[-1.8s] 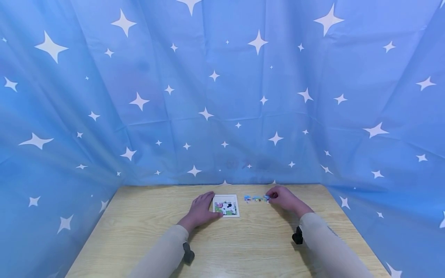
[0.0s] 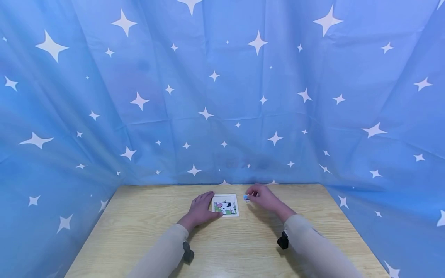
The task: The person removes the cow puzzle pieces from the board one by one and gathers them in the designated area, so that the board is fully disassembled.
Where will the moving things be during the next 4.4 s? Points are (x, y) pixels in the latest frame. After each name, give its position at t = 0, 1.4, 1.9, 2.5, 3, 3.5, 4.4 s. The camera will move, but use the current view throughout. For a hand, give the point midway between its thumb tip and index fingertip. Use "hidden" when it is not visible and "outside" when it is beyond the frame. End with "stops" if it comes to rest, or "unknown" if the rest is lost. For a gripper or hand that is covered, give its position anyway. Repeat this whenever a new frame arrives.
right hand: (253, 196) (222, 204) stops

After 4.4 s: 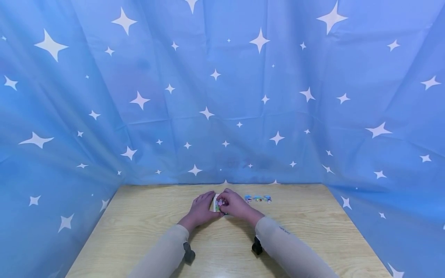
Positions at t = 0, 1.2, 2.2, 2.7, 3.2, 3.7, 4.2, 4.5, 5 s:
pink cow-face puzzle piece: (220, 203) (234, 201) (245, 202) (249, 202) (251, 201) (252, 203) (251, 205) stops
right hand: (223, 205) (237, 203) (247, 203) (252, 203) (255, 203) (254, 205) (255, 206) stops

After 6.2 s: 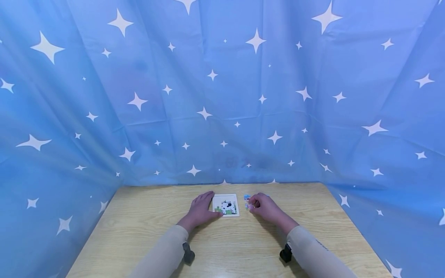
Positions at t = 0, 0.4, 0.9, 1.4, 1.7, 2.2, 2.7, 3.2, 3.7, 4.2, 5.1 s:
right hand: (255, 208) (251, 205) (241, 205) (232, 203) (229, 204) (229, 206) (230, 207) (231, 204) (231, 204) (231, 201) (236, 200)

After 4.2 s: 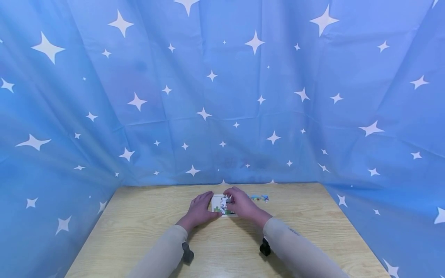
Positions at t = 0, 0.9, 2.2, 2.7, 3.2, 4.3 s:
white cow-body puzzle piece: (225, 202) (231, 201) (248, 200) (254, 201) (257, 203) (258, 208)
right hand: (230, 201) (235, 200) (253, 200) (261, 200) (264, 201) (265, 207)

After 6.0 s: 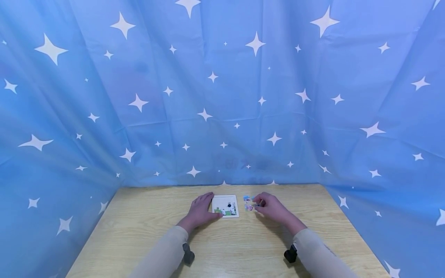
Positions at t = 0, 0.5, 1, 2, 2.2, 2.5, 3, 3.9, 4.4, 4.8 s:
right hand: (259, 206) (242, 205) (234, 205) (233, 208) (233, 209) (234, 208) (234, 207) (237, 205) (239, 203) (241, 203)

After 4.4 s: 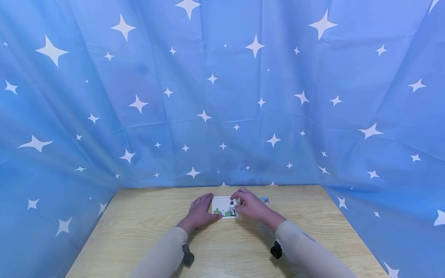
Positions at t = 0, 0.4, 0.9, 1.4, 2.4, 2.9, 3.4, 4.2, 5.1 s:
black-spotted cow puzzle piece: (233, 203) (236, 203) (242, 202) (247, 201) (259, 203) (264, 204) (269, 205) (269, 208) (269, 209)
right hand: (238, 204) (241, 204) (247, 204) (252, 204) (265, 203) (269, 205) (274, 207) (274, 209) (273, 211)

